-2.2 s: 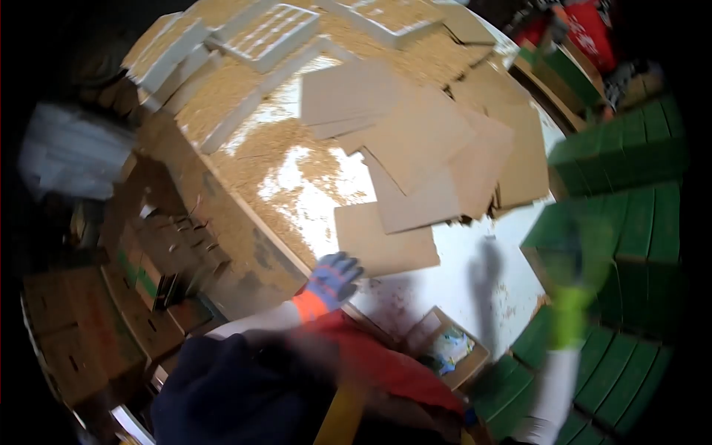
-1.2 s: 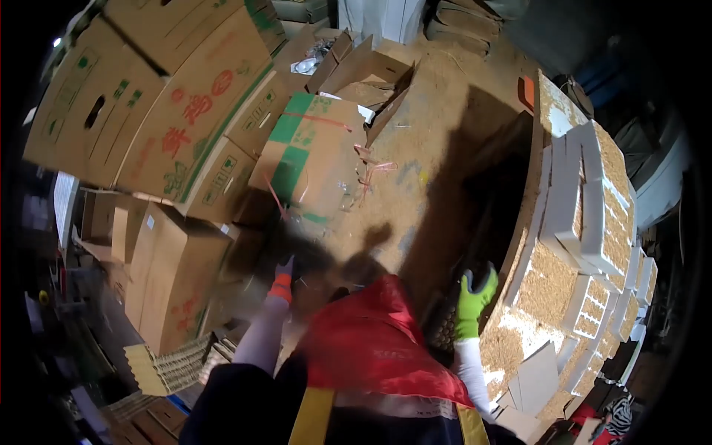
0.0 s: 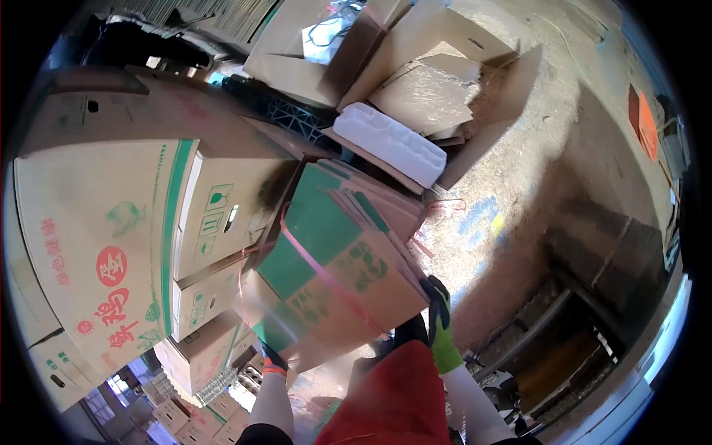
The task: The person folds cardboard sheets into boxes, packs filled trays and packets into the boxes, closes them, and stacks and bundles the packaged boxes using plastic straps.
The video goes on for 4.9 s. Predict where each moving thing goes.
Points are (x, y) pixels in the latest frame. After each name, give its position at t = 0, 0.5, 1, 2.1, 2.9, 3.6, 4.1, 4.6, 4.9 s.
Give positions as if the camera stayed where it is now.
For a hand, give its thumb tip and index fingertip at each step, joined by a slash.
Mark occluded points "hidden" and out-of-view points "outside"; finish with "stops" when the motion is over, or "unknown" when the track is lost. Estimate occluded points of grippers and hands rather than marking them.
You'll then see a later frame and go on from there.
stack of flattened green and brown cartons: (334, 278) (312, 277) (319, 287) (335, 329) (348, 355) (368, 433) outside outside outside
pink plastic straps: (328, 278) (311, 264) (315, 251) (357, 298) (391, 320) outside outside stops
left hand: (263, 330)/(277, 322) (270, 333)/(283, 321) (295, 327)/(306, 318) (281, 333)/(291, 326) (281, 342)/(290, 336) (305, 371)/(318, 363) outside outside outside
right hand: (432, 301)/(427, 281) (397, 207)/(397, 193) (390, 206)/(389, 205) (438, 264)/(428, 267) unknown

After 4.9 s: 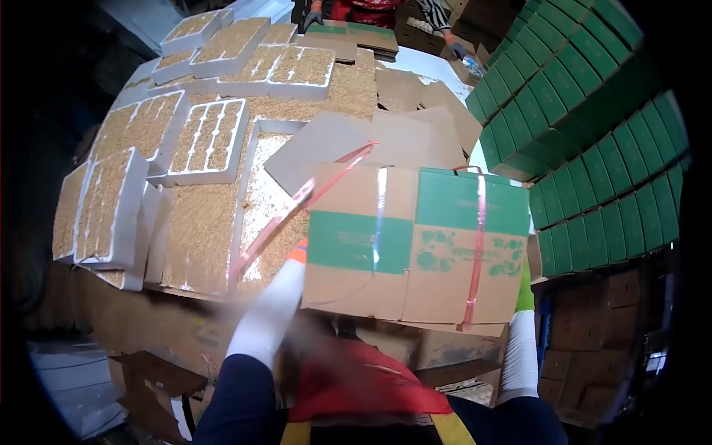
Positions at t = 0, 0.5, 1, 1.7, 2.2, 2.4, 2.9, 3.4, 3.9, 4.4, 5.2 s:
stack of flattened green and brown cartons: (414, 245) (358, 248) (346, 250) (346, 250) (346, 250) (346, 250) (346, 250) (346, 250) (346, 250) (346, 250) (356, 256)
pink plastic straps: (478, 239) (416, 240) (409, 243) (425, 125) (279, 160) (198, 259) (141, 366) outside hidden hidden hidden
left hand: (331, 220)/(334, 219) (289, 227)/(293, 227) (249, 190)/(238, 179) (324, 134)/(327, 138) (225, 159)/(210, 155) (122, 275)/(111, 268) (113, 380)/(112, 362) outside (162, 382)/(159, 374) (234, 286)/(230, 264) (261, 179)/(271, 191)

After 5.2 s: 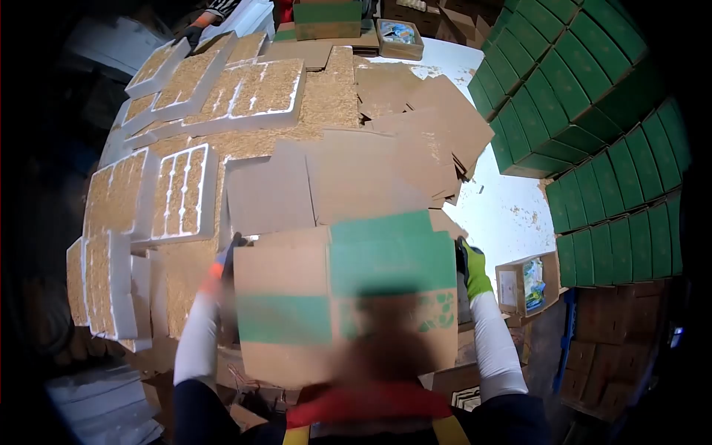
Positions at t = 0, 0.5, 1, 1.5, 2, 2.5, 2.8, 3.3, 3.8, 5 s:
stack of flattened green and brown cartons: (345, 300) (349, 302) (349, 302) (349, 302) (334, 298) (214, 312) stops
pile of brown cardboard sheets: (323, 184) (338, 175) (307, 161) (293, 169) stops
small cardboard box of packets: (527, 285) (527, 285) (527, 285) (527, 285) (527, 285) (524, 286) (503, 289) (496, 299) stops
green and brown carton: hidden hidden hidden hidden (333, 288) (336, 274) (336, 274) (326, 271) (298, 245) (299, 237)
left hand: (237, 232)/(253, 237) (282, 224)/(273, 225) (256, 200)/(273, 216) (225, 296)/(226, 278) (255, 329)/(244, 319) (243, 326)/(237, 307) (241, 339)/(233, 319) (251, 349)/(211, 318) (172, 311)/(170, 269) (246, 308)/(276, 274)
right hand: (458, 239)/(457, 247) (412, 189)/(418, 178) (336, 151)/(342, 127) (494, 219)/(491, 203) (436, 306)/(440, 285) (510, 302)/(516, 290) (478, 310)/(491, 290) (422, 304)/(453, 276) (415, 293)/(411, 246) (405, 368)/(369, 312)

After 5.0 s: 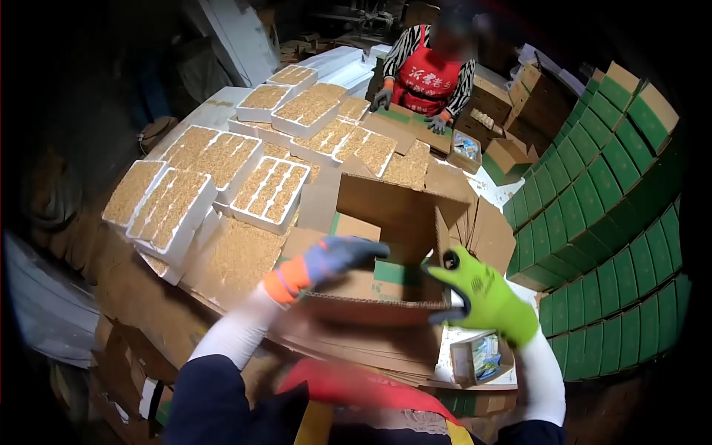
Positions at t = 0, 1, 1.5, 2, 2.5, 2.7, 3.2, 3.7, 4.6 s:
green and brown carton: (378, 250) (390, 288) (384, 272) (351, 294) (354, 300) (364, 291) (368, 301) (359, 290) (359, 290)
white foam tray filled with husks: (170, 208) (170, 208) (170, 208) (171, 212) (191, 216) (236, 190) (383, 290) (361, 300) (339, 302)
brown cardboard sheet: hidden hidden hidden hidden hidden hidden (329, 203) (329, 203) (336, 172)
left hand: (364, 258)/(384, 250) (350, 282)/(312, 264) (310, 276)/(299, 242) (319, 286)/(299, 262) (314, 281)/(294, 254) (308, 280)/(292, 253) (300, 275)/(291, 248) (305, 214)/(304, 198) (285, 160)/(290, 150)
right hand: (437, 325)/(432, 279) (428, 258)/(451, 240) (427, 337)/(435, 306) (193, 176)/(199, 166) (209, 204)/(209, 177) (255, 157)/(267, 161) (441, 289)/(447, 274) (391, 308)/(416, 303) (491, 343)/(498, 345)

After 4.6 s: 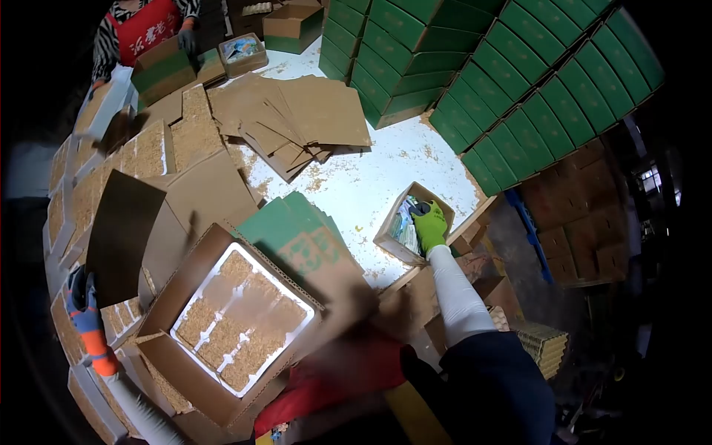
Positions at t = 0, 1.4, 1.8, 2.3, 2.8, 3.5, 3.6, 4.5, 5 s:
green and brown carton: (228, 328) (233, 317) (360, 158) (367, 168) (351, 207) stops
brown cardboard sheet: (120, 234) (231, 323) (363, 160) (377, 167) (371, 172) stops
green and brown carton: (306, 250) (306, 250) (306, 250) (306, 250) (243, 304) (181, 300) (168, 317) (178, 315) (187, 301)
left hand: (87, 281)/(82, 268) (207, 357)/(190, 347) (316, 190)/(280, 182) (333, 181)/(314, 181) (231, 376)/(191, 369) (209, 350)/(161, 322) (236, 381)/(205, 358) (190, 345)/(156, 312) (186, 387)/(123, 372)
right hand: (411, 210)/(420, 204) (272, 303)/(277, 250) (405, 138)/(395, 121) (414, 157)/(407, 152) (324, 289)/(338, 250) (222, 242)/(200, 204) (174, 235)/(167, 201) (209, 314)/(178, 285) (225, 201)/(247, 227)

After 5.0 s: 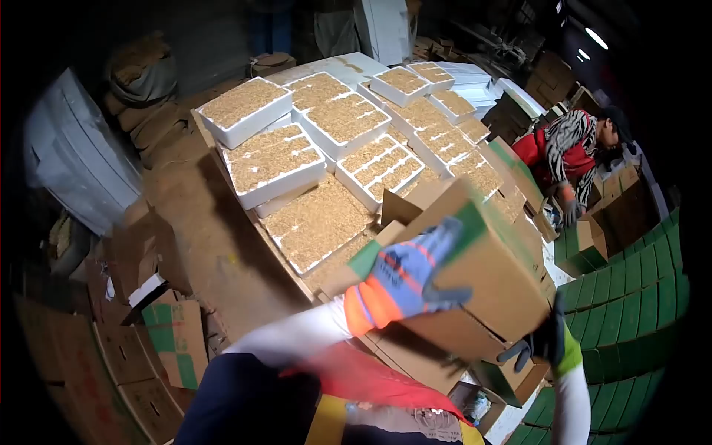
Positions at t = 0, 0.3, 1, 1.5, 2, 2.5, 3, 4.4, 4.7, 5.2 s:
green and brown carton: (473, 273) (438, 297) (416, 307) (428, 321) (435, 298) (446, 305) (446, 305) (489, 310) (533, 345) (518, 359)
white foam tray filled with husks: (273, 159) (273, 159) (276, 166) (431, 212) (437, 301) (428, 307) (428, 307) hidden hidden hidden
brown cardboard sheet: hidden hidden hidden hidden (417, 212) (421, 193) (456, 167) (486, 309) (530, 348) (512, 361)
left hand: (461, 290)/(444, 220) (398, 288)/(392, 258) (402, 281)/(393, 252) (399, 266)/(415, 248) (379, 253)/(386, 230) (389, 167)/(397, 160) (396, 146)/(404, 136) (462, 284)/(460, 285) (530, 331)/(524, 326) (517, 337)/(504, 336)
right hand: (549, 293)/(512, 302) (470, 357)/(486, 332) (306, 154)/(311, 162) (501, 220)/(490, 216) (475, 321)/(488, 322) (544, 364)/(538, 370) (501, 404)/(500, 408) (522, 340)/(526, 328) (546, 399)/(546, 393) (510, 402)/(509, 400)

